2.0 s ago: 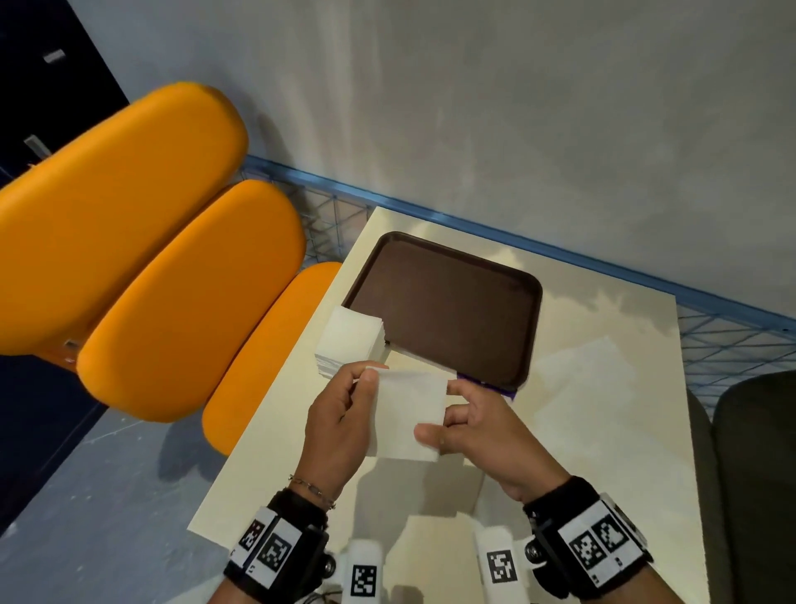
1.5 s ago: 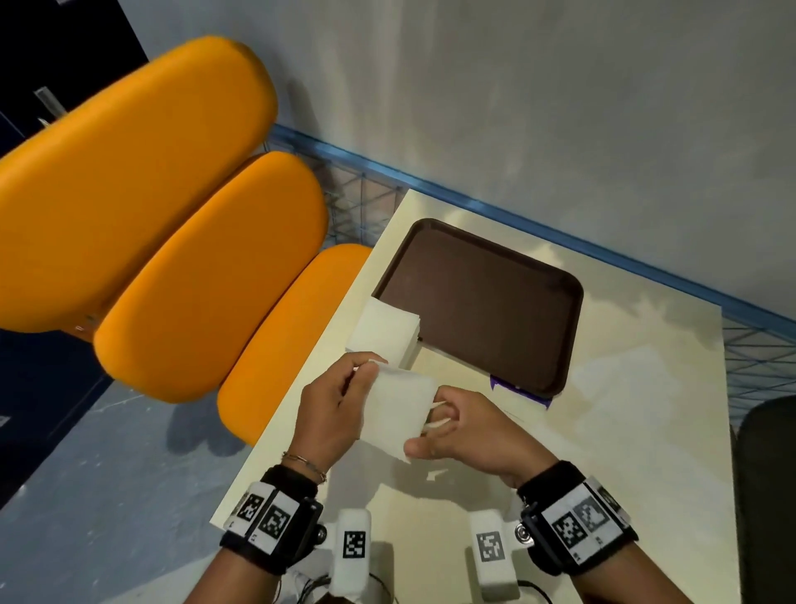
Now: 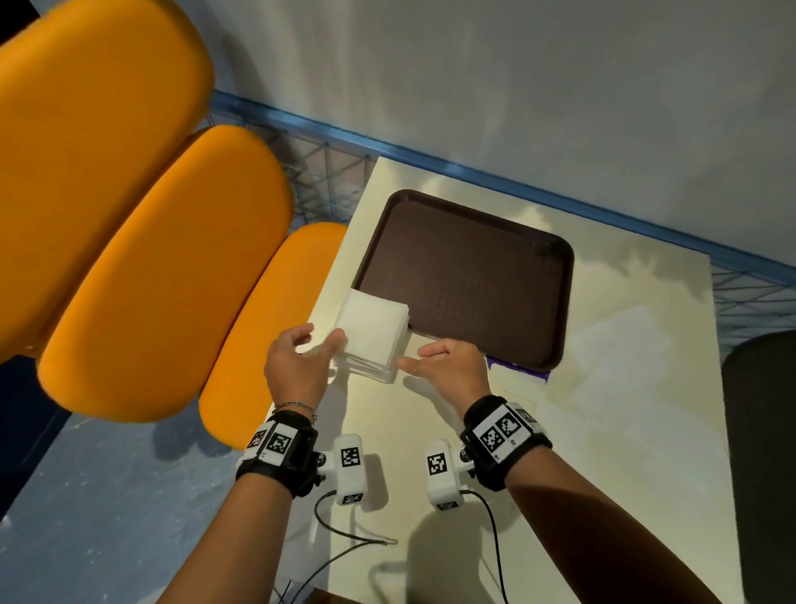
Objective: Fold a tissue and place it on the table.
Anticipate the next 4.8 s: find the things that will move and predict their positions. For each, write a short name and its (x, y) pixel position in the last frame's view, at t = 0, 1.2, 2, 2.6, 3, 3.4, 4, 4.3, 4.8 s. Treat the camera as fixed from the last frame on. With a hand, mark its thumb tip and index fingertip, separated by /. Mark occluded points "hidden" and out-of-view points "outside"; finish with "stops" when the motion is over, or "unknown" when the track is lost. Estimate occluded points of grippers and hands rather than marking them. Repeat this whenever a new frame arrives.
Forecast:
white paper tissue: hidden (592, 531) (728, 536) (788, 592) outside outside outside outside (790, 530)
left hand: (338, 331)/(312, 327) (586, 492)/(575, 503) (718, 537)/(716, 504) (776, 548)/(767, 557) outside/(767, 498) (788, 515)/(774, 498) (783, 512)/(769, 493) (776, 503)/(778, 495) (757, 464)/(762, 464)
right hand: (407, 365)/(426, 358) (612, 529)/(609, 482) (755, 543)/(756, 511) outside/(794, 523) outside outside outside outside outside

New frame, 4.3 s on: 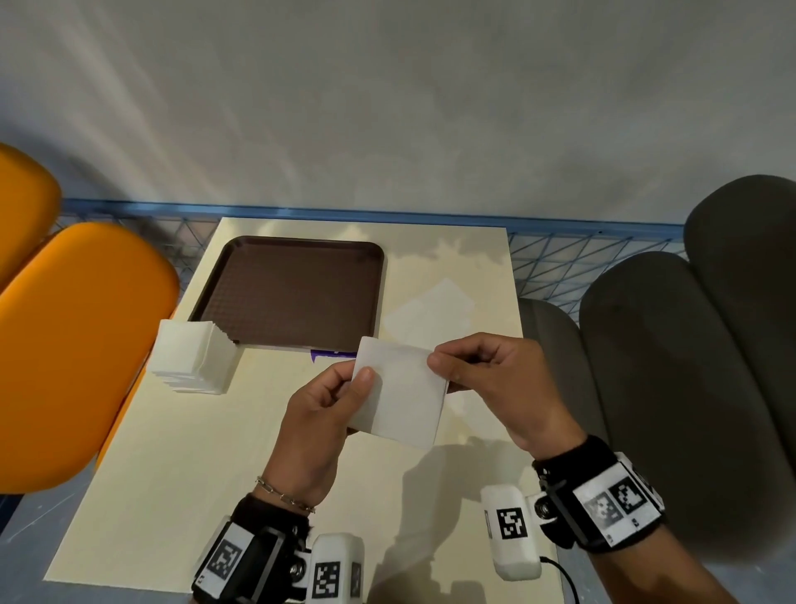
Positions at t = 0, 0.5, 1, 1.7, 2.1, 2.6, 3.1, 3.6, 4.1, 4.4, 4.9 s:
white paper tissue: (400, 392) (379, 387) (317, 381) (183, 366) (169, 348) (182, 345) stops
white paper tissue: hidden hidden hidden hidden hidden hidden hidden (479, 398) (469, 388) (457, 396) (414, 456)
left hand: (364, 370)/(377, 366) (340, 345)/(352, 345) (274, 347)/(291, 356) (159, 394)/(162, 390) (144, 364)/(139, 365) (157, 357)/(152, 360) (150, 348)/(139, 352) (313, 389)/(308, 390) (399, 428)/(398, 428) (400, 427)/(399, 433) (387, 432)/(382, 456)
right hand: (438, 362)/(440, 355) (414, 361)/(419, 348) (328, 394)/(328, 381) (200, 394)/(214, 380) (184, 351)/(191, 350) (193, 354)/(204, 349) (220, 348)/(241, 340) (474, 394)/(492, 366) (472, 385)/(492, 356) (459, 383)/(465, 388) (427, 422)/(418, 429)

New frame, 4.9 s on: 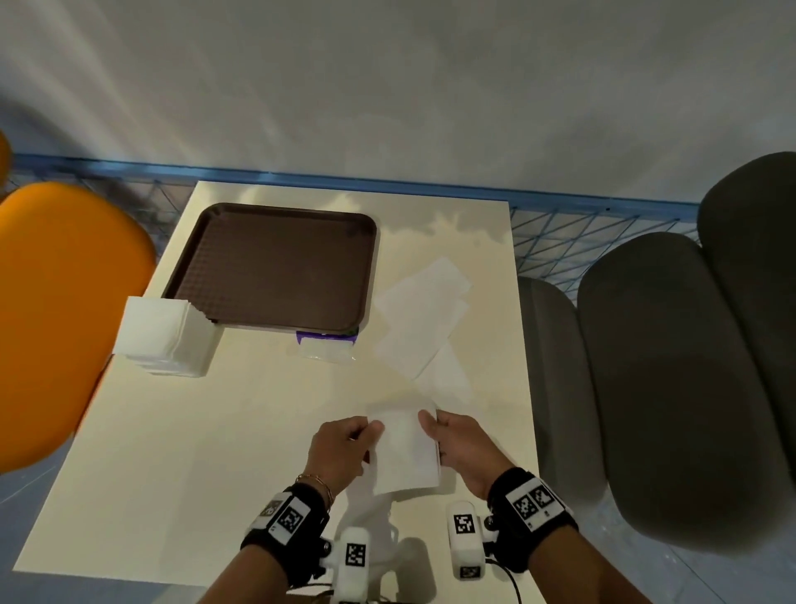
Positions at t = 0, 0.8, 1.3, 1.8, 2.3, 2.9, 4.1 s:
white paper tissue: (404, 448) (356, 446) (294, 400) (207, 376) (108, 444) (152, 405) (140, 386)
white paper tissue: hidden (396, 474) (377, 466) stops
left hand: (377, 423)/(371, 449) (329, 424)/(316, 403) (264, 394)/(271, 374) (207, 406)/(218, 357) (98, 387)/(174, 388) (164, 389)/(175, 380) (127, 351)/(124, 321)
right hand: (419, 414)/(409, 419) (399, 441)/(405, 459) (312, 423)/(312, 376) (241, 376)/(235, 366) (196, 415)/(143, 444) (188, 370)/(195, 360) (181, 345)/(192, 336)

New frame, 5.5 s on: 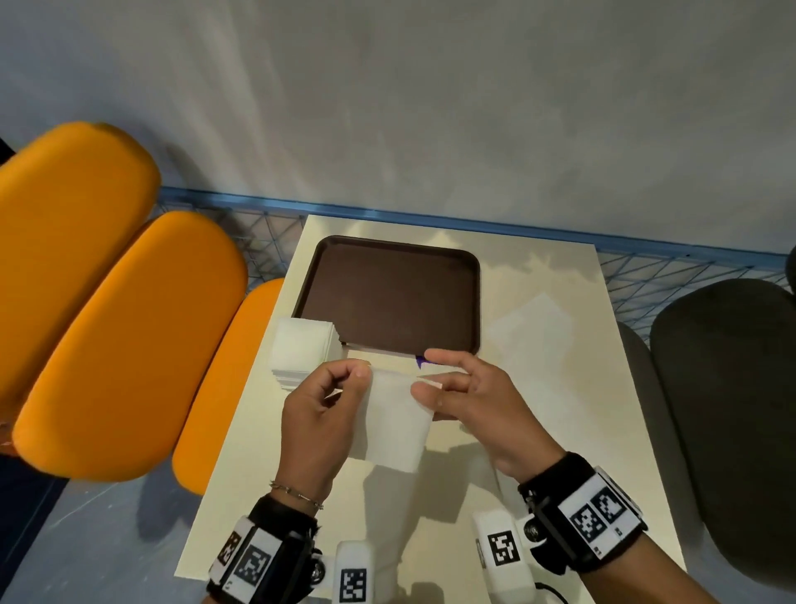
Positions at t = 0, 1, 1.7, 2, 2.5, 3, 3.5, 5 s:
white paper tissue: (396, 420) (299, 418) (301, 346) stops
white paper tissue: hidden hidden hidden hidden hidden (523, 458) (543, 440) (543, 436)
left hand: (356, 370)/(363, 371) (294, 365)/(294, 356) (284, 359)/(272, 359) (282, 359)/(265, 360) (339, 390)/(324, 388) (478, 466)/(468, 458) (509, 444)/(501, 449) (504, 416)/(503, 406)
right hand: (414, 389)/(421, 358) (312, 390)/(317, 387) (316, 352)/(327, 352) (315, 355)/(328, 354) (488, 448)/(501, 409) (510, 460)/(538, 438) (541, 418)/(539, 421) (549, 412)/(551, 414)

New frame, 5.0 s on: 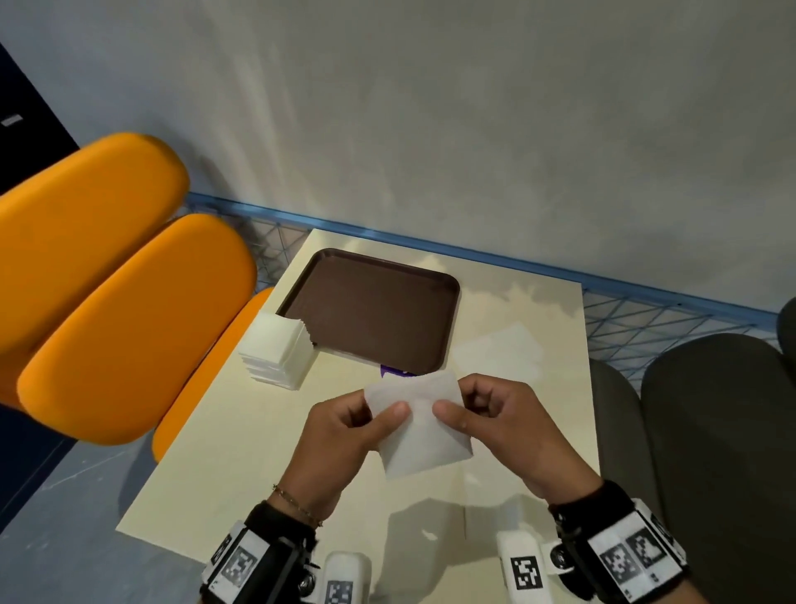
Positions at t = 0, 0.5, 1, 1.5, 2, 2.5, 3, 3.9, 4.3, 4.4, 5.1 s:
white paper tissue: (419, 423) (340, 377) (287, 394) (265, 344) (272, 336) stops
white paper tissue: hidden hidden hidden hidden hidden (449, 451) (485, 480) (488, 477) (487, 478) (488, 475) (485, 438)
left hand: (398, 406)/(403, 398) (338, 398)/(336, 382) (273, 405)/(274, 405) (246, 353)/(238, 353) (249, 345)/(240, 344) (276, 348)/(263, 351) (419, 442)/(409, 435) (472, 471)/(469, 471) (470, 466)/(466, 454) (464, 467)/(463, 451) (500, 479)/(488, 442)
right hand: (439, 407)/(442, 411) (360, 397)/(369, 388) (304, 377)/(313, 370) (276, 359)/(282, 366) (275, 351)/(289, 354) (428, 434)/(462, 419) (488, 484)/(512, 489) (509, 464)/(505, 465) (510, 472)/(505, 461) (513, 468)/(508, 461) (510, 413)/(495, 411)

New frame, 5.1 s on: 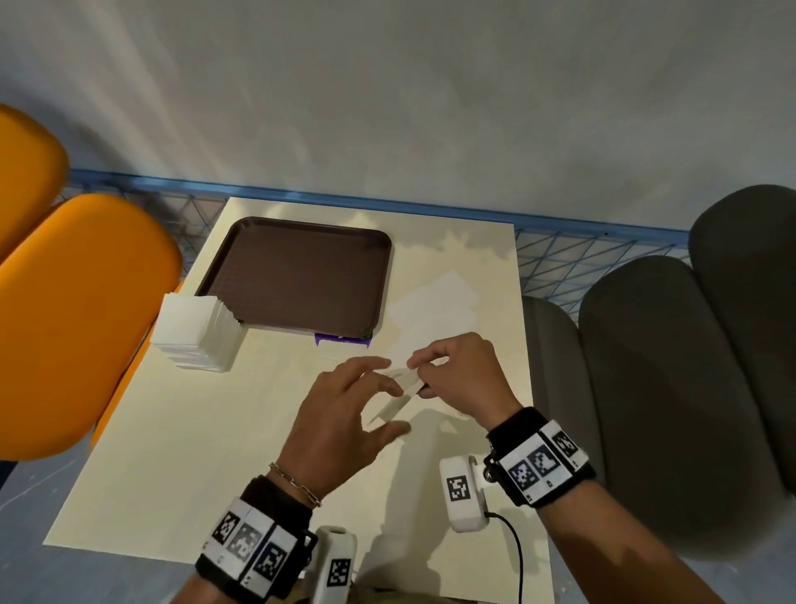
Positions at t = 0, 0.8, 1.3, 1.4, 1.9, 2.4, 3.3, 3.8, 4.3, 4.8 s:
white paper tissue: (396, 392) (397, 412) (382, 385) (381, 382) (380, 373) (370, 377) (222, 376) (160, 352) (175, 314) (182, 318)
left hand: (411, 430)/(398, 396) (366, 389)/(365, 367) (353, 363)/(342, 344) (352, 361)/(341, 342) (347, 361)/(340, 340) (337, 361)/(326, 336) (186, 358)/(173, 340) (135, 333)/(127, 317) (163, 336)/(157, 328) (160, 338)/(149, 331)
right hand: (424, 363)/(409, 363) (412, 365)/(416, 367) (408, 347)/(412, 349) (408, 345)/(410, 346) (404, 336)/(407, 337) (408, 348)/(411, 334) (232, 398)/(247, 364) (157, 392)/(169, 368) (192, 328)/(204, 323) (196, 335)/(213, 334)

